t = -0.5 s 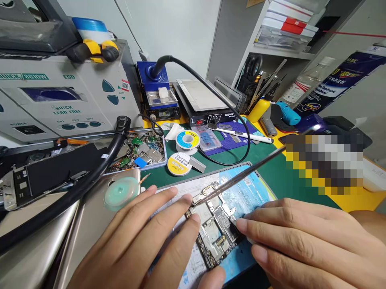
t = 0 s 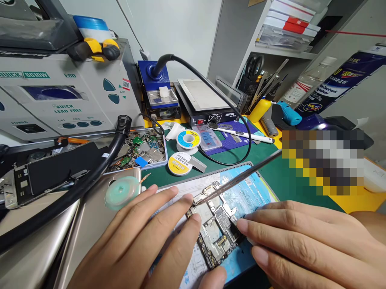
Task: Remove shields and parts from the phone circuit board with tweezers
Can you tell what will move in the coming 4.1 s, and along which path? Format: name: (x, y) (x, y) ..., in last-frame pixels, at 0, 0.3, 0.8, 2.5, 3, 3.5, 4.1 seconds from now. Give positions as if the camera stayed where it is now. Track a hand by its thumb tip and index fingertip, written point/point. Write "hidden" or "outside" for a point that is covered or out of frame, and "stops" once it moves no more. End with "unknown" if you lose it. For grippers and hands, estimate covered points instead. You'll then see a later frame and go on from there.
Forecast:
right hand: (246, 241)/(255, 259) outside/(234, 248) (251, 240)/(242, 250) unknown

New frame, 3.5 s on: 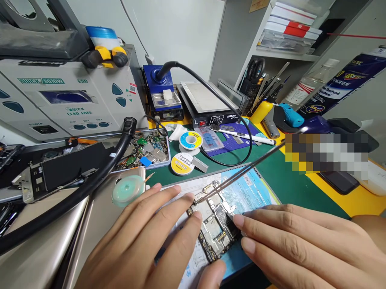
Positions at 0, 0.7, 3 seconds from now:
right hand: (281, 274)/(236, 249) (278, 274)/(236, 246) (265, 252)/(246, 242)

